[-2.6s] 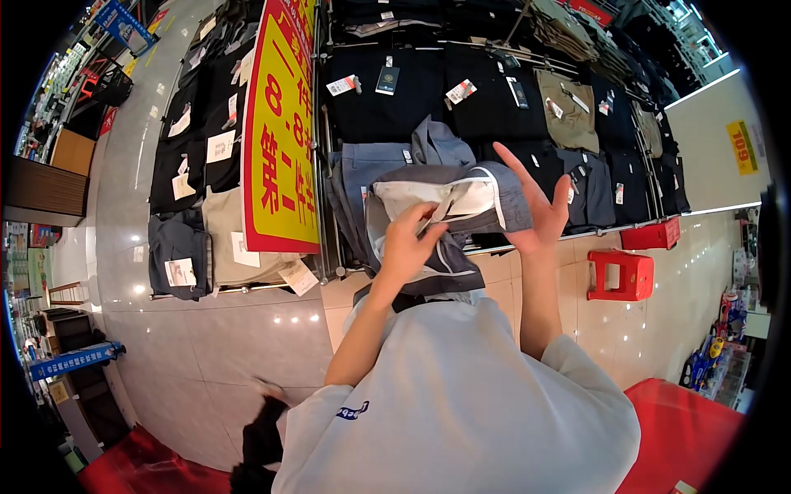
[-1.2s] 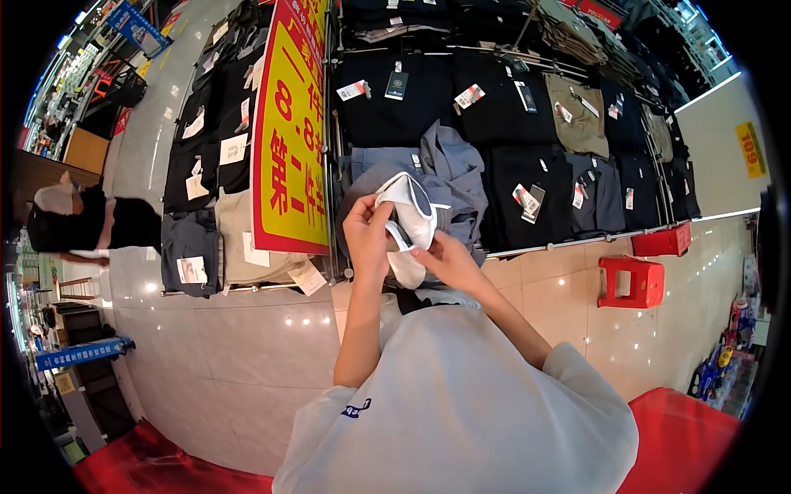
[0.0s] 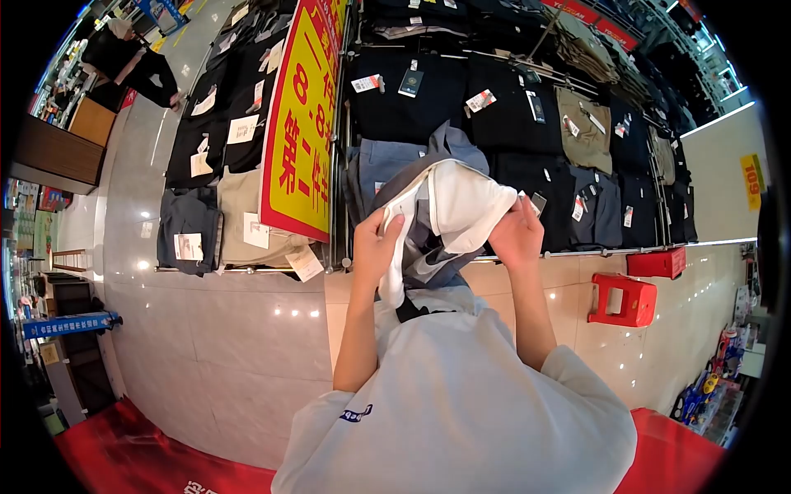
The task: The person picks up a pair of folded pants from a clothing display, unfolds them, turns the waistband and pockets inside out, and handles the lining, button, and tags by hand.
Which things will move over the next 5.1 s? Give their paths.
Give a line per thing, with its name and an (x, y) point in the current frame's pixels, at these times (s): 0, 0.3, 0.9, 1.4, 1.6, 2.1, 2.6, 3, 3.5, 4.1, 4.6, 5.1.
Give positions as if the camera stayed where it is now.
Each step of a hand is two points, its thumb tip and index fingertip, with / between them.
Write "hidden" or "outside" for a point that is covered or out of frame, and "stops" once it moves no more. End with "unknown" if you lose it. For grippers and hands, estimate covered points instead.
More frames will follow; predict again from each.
blue-gray pants with white pockets: (442, 216) (439, 224) (438, 224) (441, 226) (434, 225) (421, 223) (413, 219) (414, 218) (419, 214) (420, 220) stops
left hand: (401, 217)/(398, 225) (390, 205)/(393, 205) (391, 216)/(383, 198) (380, 249)/(373, 240) (375, 240)/(372, 239) (395, 237)/(384, 241) (418, 266)/(416, 255) (415, 261)/(414, 256) (404, 263)/(408, 251) (399, 262)/(395, 258) (427, 269)/(422, 245) (428, 261)/(428, 256)
right hand: (526, 200)/(499, 183) (490, 226)/(488, 194) (494, 201)/(486, 198) (521, 179)/(511, 173) (519, 173)/(514, 160) (448, 219)/(437, 228) (437, 231)/(426, 230) (439, 226)/(427, 239) (445, 233)/(438, 235) (440, 233)/(435, 233) (447, 238)/(444, 227) (454, 246)/(442, 246)

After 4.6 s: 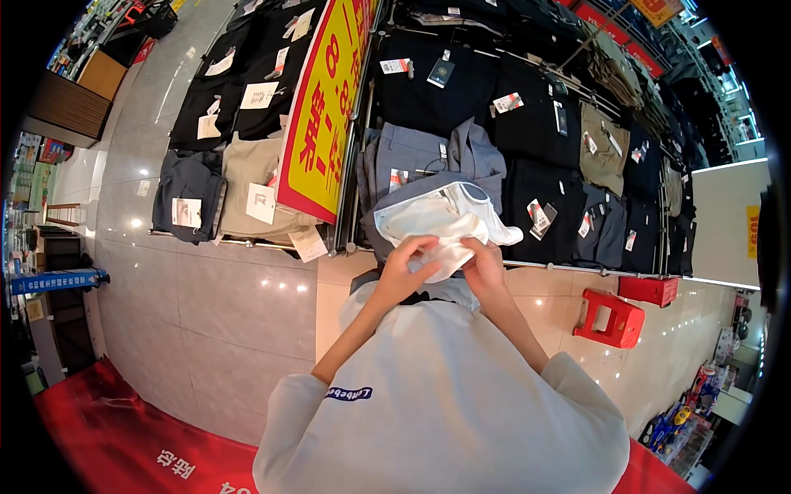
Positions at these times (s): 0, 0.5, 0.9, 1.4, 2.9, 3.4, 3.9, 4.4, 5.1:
blue-gray pants with white pockets: (439, 216) (441, 216) (437, 214) (435, 216) (436, 218) (438, 226) (456, 205) (518, 129) (512, 162)
left hand: (440, 268)/(438, 243) (441, 259)/(441, 254) (442, 263)/(442, 259) (433, 255)/(430, 249) (416, 257)/(418, 255) (372, 215)/(374, 219) (402, 136)/(402, 140) (410, 35)/(411, 38) (501, 188)/(493, 178)
right hand: (463, 239)/(461, 227) (469, 248)/(456, 245) (451, 262)/(444, 257) (450, 265)/(445, 270) (437, 252)/(424, 257) (486, 233)/(507, 226) (526, 215)/(518, 207) (608, 141)/(596, 129) (561, 167)/(546, 159)

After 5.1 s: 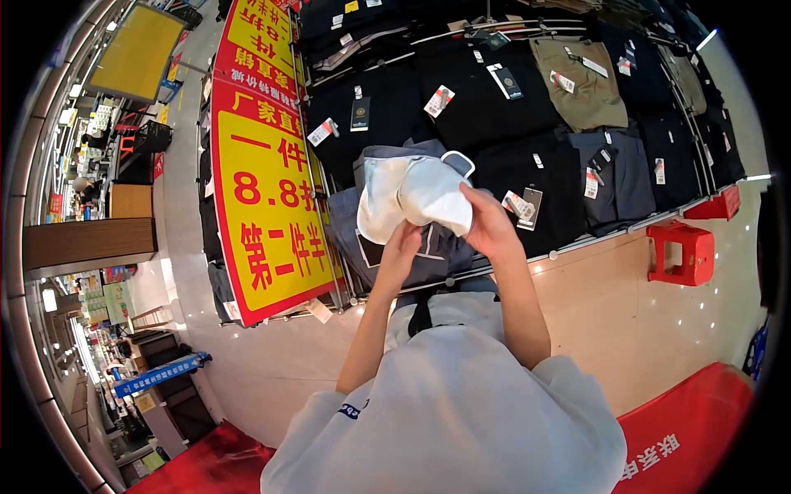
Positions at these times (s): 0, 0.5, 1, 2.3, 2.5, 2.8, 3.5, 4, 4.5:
blue-gray pants with white pockets: (414, 204) (422, 202) (408, 211) (416, 215) (413, 216) (410, 216) (395, 224) (394, 226) (399, 237)
left hand: (417, 232)/(416, 218) (412, 204)/(413, 210) (394, 225)/(396, 221) (409, 270)/(413, 259) (384, 268)/(386, 261) (355, 273)/(357, 266) (359, 258)/(362, 251) (359, 274)/(364, 271) (426, 301)/(421, 298)
right hand: (466, 183)/(446, 183) (485, 180)/(468, 174) (425, 246)/(421, 233) (445, 241)/(442, 252) (469, 221)/(473, 223) (448, 223)/(451, 215) (381, 324)/(373, 315) (388, 287)/(381, 289) (394, 259)/(383, 253)

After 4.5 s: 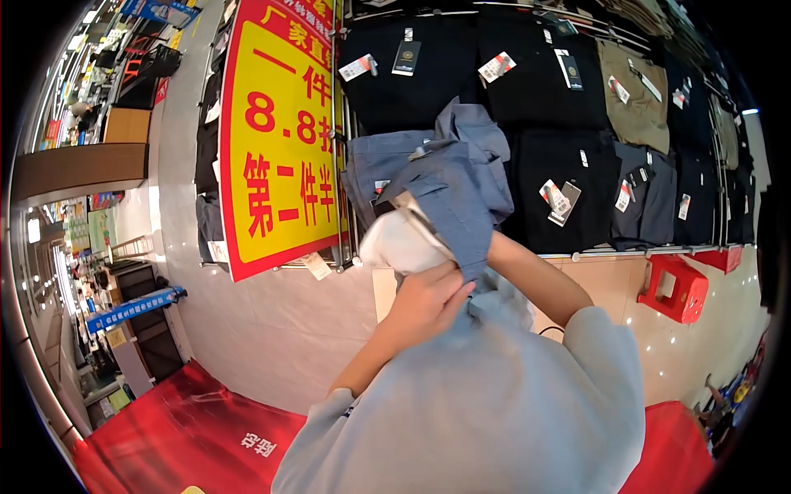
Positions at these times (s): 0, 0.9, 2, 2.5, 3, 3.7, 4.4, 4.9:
blue-gray pants with white pockets: (445, 204) (459, 217) (462, 193) (462, 188) (457, 188) (480, 209) (471, 196) (465, 195)
left hand: (471, 288)/(466, 283) (503, 306)/(494, 300) (416, 195)/(426, 182) (398, 185)/(415, 175) (417, 220)/(421, 192) (471, 287)/(482, 252) (441, 250)/(439, 201) (460, 285)/(457, 277)
right hand: (427, 226)/(414, 216) (462, 243)/(449, 224) (491, 254)/(480, 233) (539, 230)/(535, 213) (467, 265)/(454, 246) (435, 307)/(433, 289) (470, 264)/(478, 272) (448, 291)/(453, 276)

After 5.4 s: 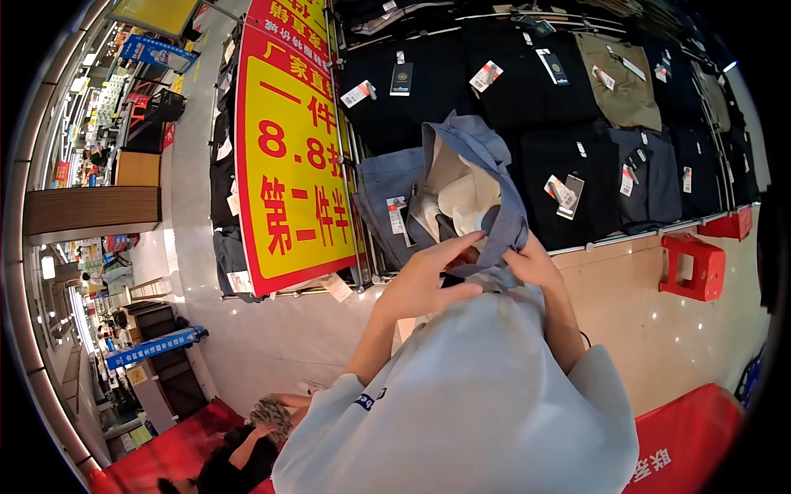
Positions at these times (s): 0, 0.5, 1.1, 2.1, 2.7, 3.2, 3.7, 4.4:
blue-gray pants with white pockets: (470, 198) (466, 197) (442, 199) (442, 188) (428, 194) (440, 190) (442, 173) (446, 178)
left hand: (478, 290)/(482, 236) (428, 237)/(421, 212) (396, 227)/(391, 212) (445, 246)/(454, 237) (446, 246)/(443, 251) (445, 236)/(443, 240) (443, 230)/(441, 234) (460, 227)/(464, 221)
right hand: (497, 247)/(485, 237) (489, 236)/(492, 237) (504, 210)/(510, 222) (477, 244)/(482, 244) outside (395, 486)/outside (442, 411)/(433, 415) (467, 223)/(465, 234)

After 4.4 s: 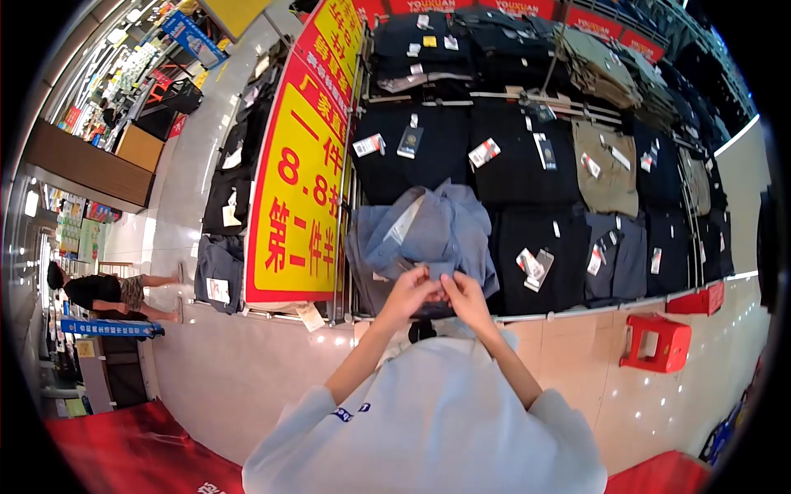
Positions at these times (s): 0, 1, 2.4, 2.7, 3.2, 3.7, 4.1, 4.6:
blue-gray pants with white pockets: (433, 237) (454, 231) (438, 251) (429, 253) (418, 251) (407, 249) stops
left hand: (437, 280)/(441, 277) (436, 274)/(452, 266) (414, 253)/(413, 245) (397, 251)/(400, 240) (396, 255)/(399, 241) (390, 251)/(389, 240) (399, 263)/(375, 225) (406, 281)/(408, 267)
right hand: (443, 278)/(440, 287) (455, 292)/(459, 269) (511, 273)/(512, 283) (498, 268)/(512, 252) (422, 287)/(429, 268) (417, 281)/(419, 270) (425, 275)/(420, 264) (426, 277)/(424, 271)

